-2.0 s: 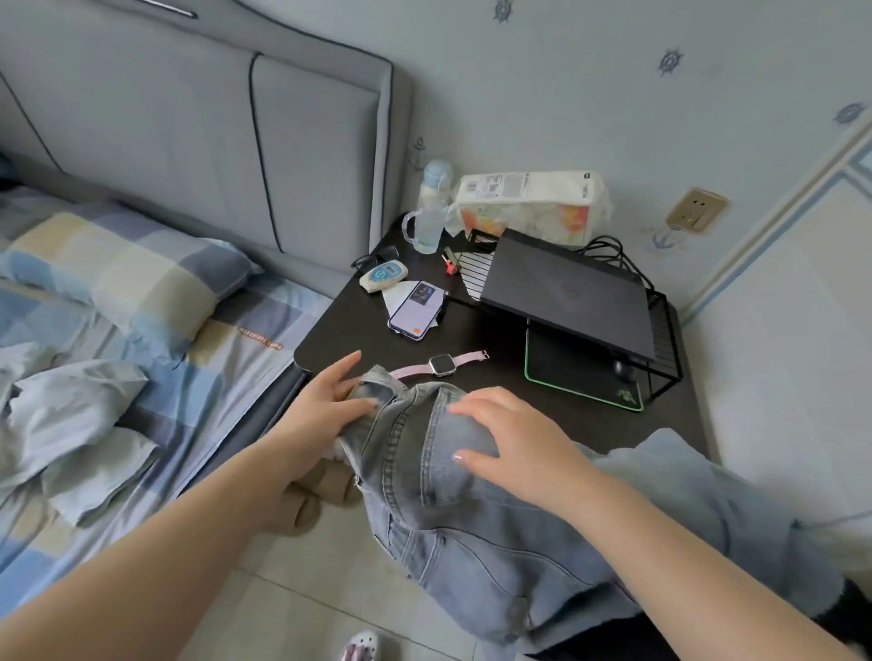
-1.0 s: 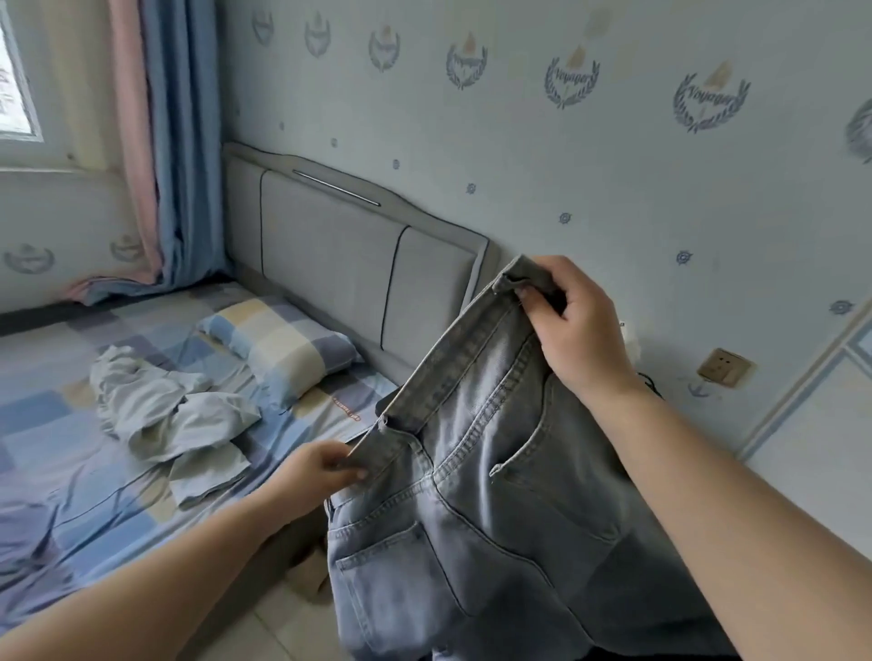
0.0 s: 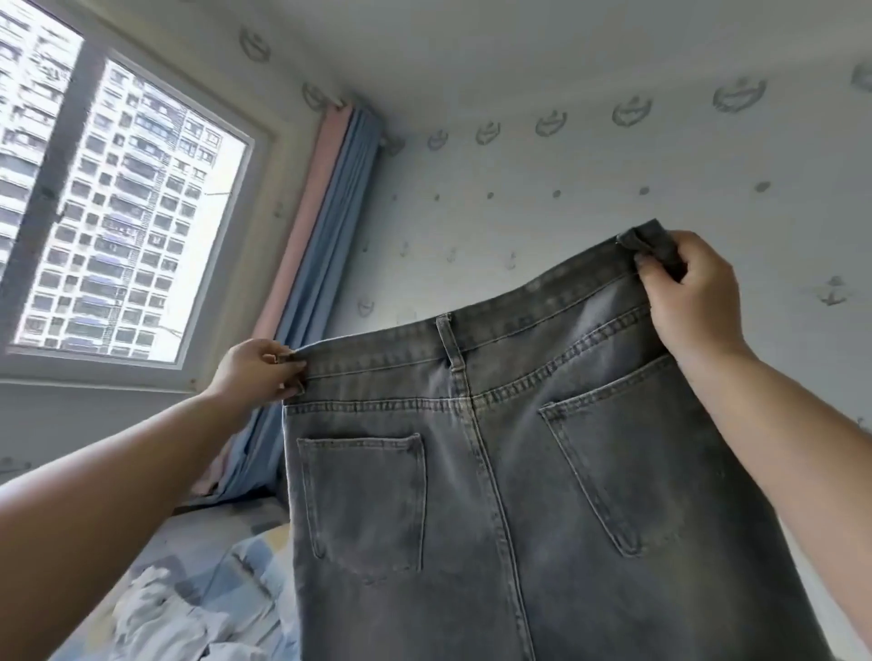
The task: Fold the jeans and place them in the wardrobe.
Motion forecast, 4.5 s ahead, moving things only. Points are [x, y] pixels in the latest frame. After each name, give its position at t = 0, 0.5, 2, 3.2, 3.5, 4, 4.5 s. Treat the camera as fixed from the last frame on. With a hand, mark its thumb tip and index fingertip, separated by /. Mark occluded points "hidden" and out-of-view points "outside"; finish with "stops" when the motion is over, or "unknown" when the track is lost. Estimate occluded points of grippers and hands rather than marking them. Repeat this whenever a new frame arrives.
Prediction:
gray-blue denim jeans: [511, 504] [224, 427] [254, 391] outside outside outside outside
left hand: [299, 367]/[287, 361] [37, 254]/[13, 242] [126, 285]/[134, 279] unknown
right hand: [640, 251]/[635, 242] [429, 233]/[431, 230] [304, 315]/[302, 318] unknown

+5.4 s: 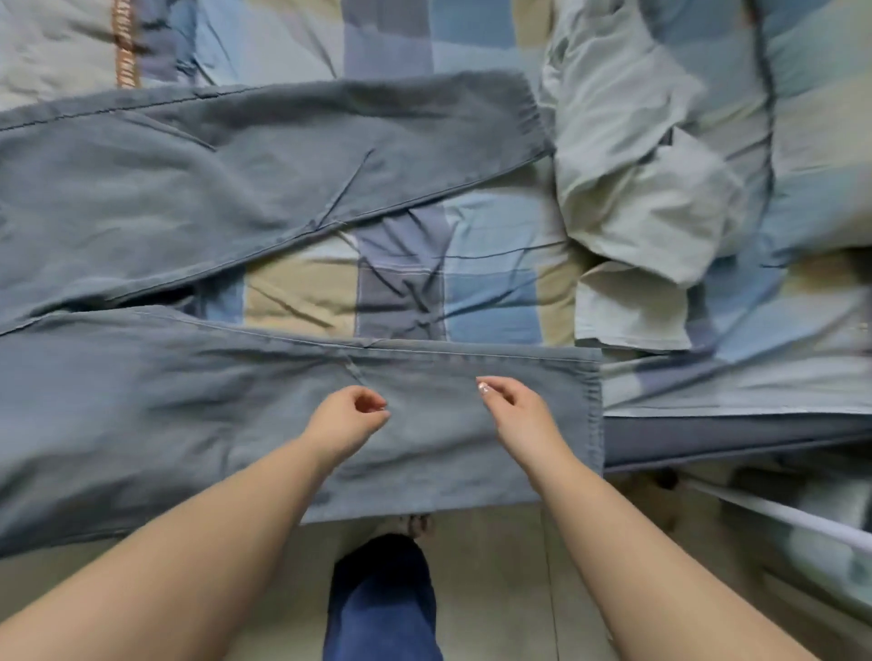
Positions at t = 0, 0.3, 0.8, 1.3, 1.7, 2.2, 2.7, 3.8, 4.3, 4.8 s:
gray-blue denim jeans: [150, 320] [324, 365] [403, 412] [218, 346] [218, 346] [182, 313] [184, 298] [247, 250] [265, 265] [237, 216]
left hand: [386, 414]/[382, 410] [479, 394]/[479, 377] [483, 321]/[478, 323] [417, 407]/[418, 405] [287, 483]/[293, 493] [137, 527]/[135, 529] outside outside outside [95, 193]/[96, 187]
right hand: [482, 385]/[472, 379] [599, 419]/[601, 409] [613, 353]/[610, 354] [473, 432]/[469, 438] [352, 488]/[341, 502] [246, 499]/[246, 503] [199, 494]/[192, 503] [85, 33]/[79, 39] [55, 112]/[68, 110] [219, 205]/[197, 199]

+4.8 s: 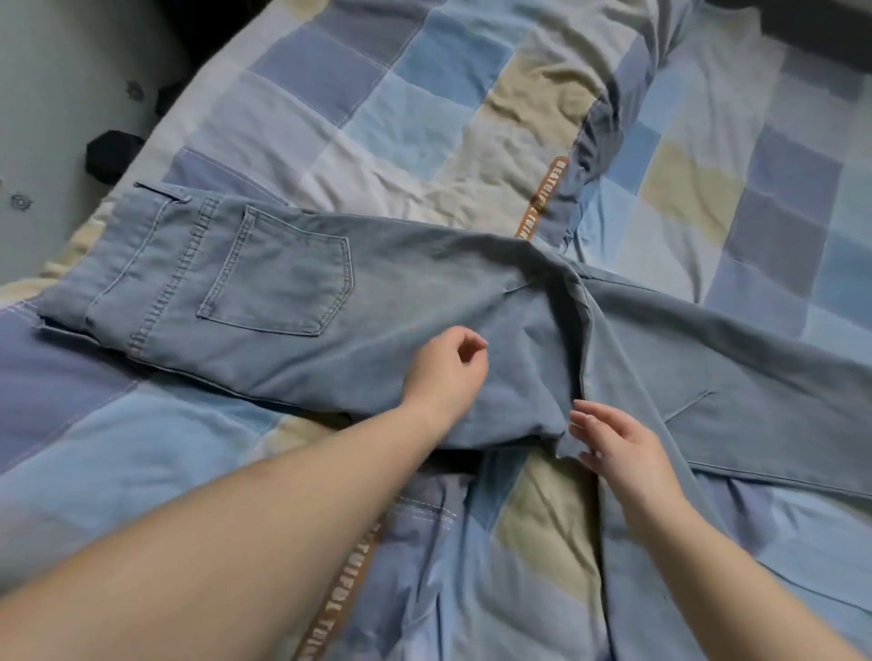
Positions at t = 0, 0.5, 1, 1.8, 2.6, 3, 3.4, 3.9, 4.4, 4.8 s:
gray-blue denim jeans: [456, 313] [456, 313] [655, 431] [674, 380] [739, 422] [758, 438] [804, 461] [767, 441] [701, 420] [850, 525]
left hand: [480, 353]/[485, 349] [614, 552]/[584, 524] [697, 580]/[674, 515] [801, 496]/[782, 420] outside outside outside outside outside/[866, 554] outside
right hand: [582, 419]/[568, 405] outside/[683, 624] outside/[722, 643] outside outside outside outside outside outside outside

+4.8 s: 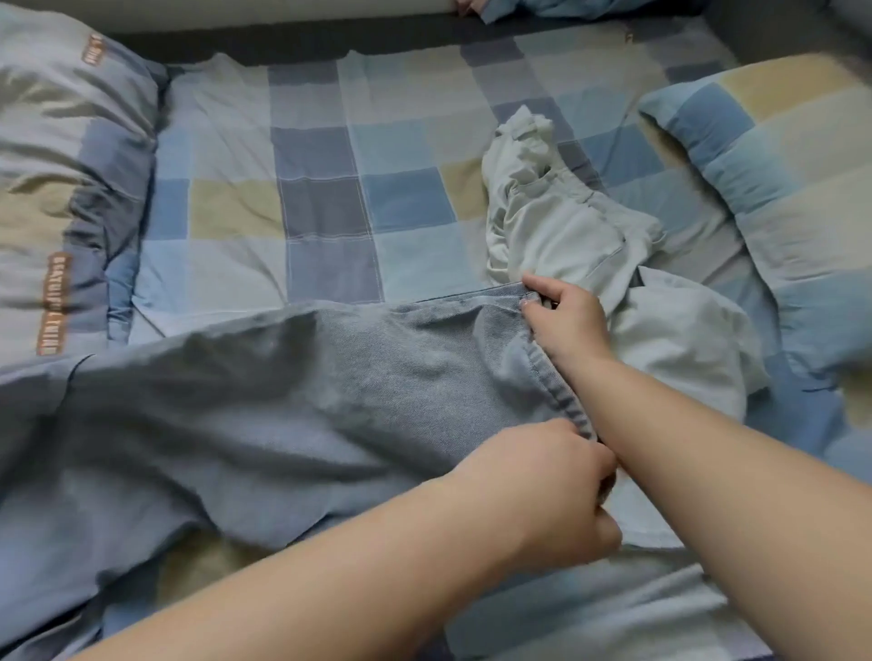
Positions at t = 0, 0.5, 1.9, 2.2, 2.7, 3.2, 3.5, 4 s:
gray-blue denim jeans: [252, 429] [418, 500] [431, 482] [419, 490] [354, 498] [60, 569] outside outside
left hand: [609, 496]/[587, 488] [681, 563]/[662, 519] [573, 591]/[559, 530] [601, 576]/[599, 573] [569, 492]/[580, 445] [313, 544]/[320, 523] outside outside
right hand: [527, 300]/[523, 276] [638, 403]/[625, 372] [647, 522]/[669, 545] [637, 521]/[646, 506] [574, 438]/[580, 433] [352, 363]/[348, 373] [6, 393]/[2, 406] outside

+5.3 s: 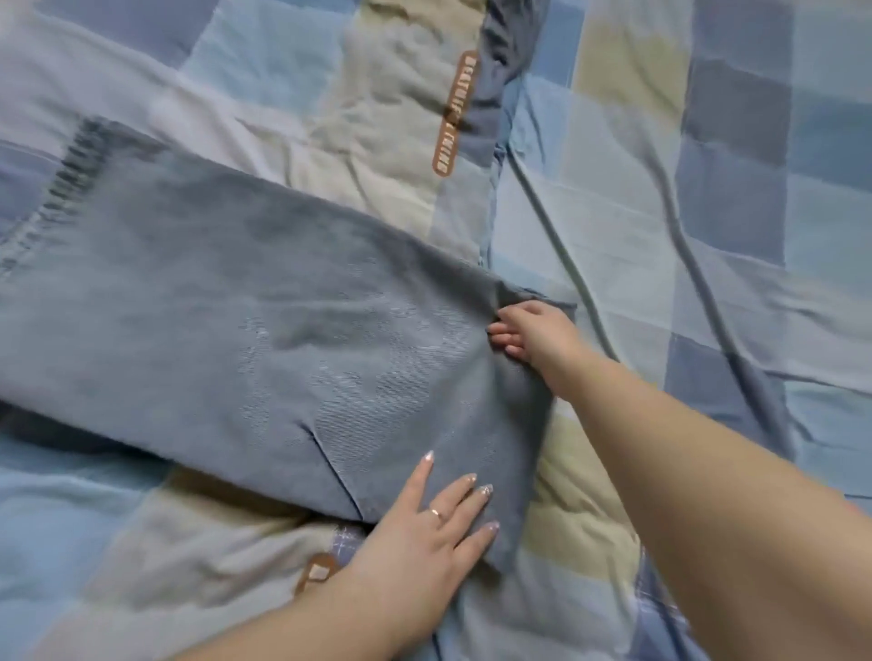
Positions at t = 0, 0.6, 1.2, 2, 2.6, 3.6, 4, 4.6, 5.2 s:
gray-blue denim jeans: [286, 327] [311, 333] [91, 254] [49, 266] [107, 289] [147, 297] [159, 313] hidden hidden
left hand: [450, 557]/[480, 516] [542, 550]/[523, 484] [103, 356]/[83, 317] [60, 401]/[102, 380] [154, 511]/[146, 519] [69, 291]/[61, 192] [80, 318]/[78, 235] unknown
right hand: [502, 311]/[499, 314] [540, 371]/[540, 375] [290, 64]/[278, 45] [155, 218]/[150, 175] [291, 165]/[292, 155] [180, 361]/[233, 252] [236, 356]/[228, 268] unknown

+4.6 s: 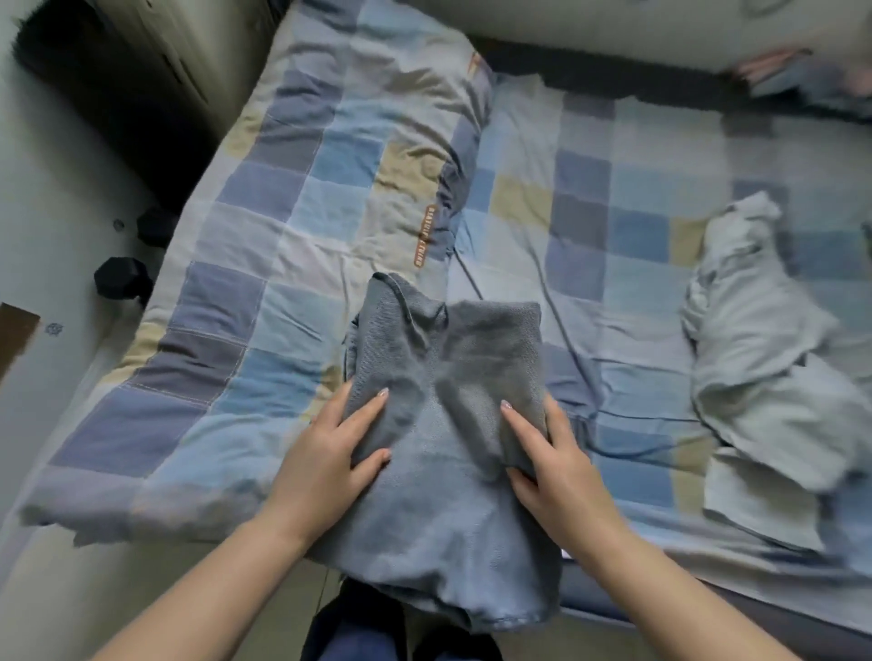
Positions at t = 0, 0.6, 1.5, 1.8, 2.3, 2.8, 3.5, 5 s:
gray-blue denim jeans: [443, 457] outside hidden hidden hidden hidden hidden hidden
left hand: [386, 462]/[381, 394] outside unknown
right hand: [513, 471]/[501, 402] outside unknown

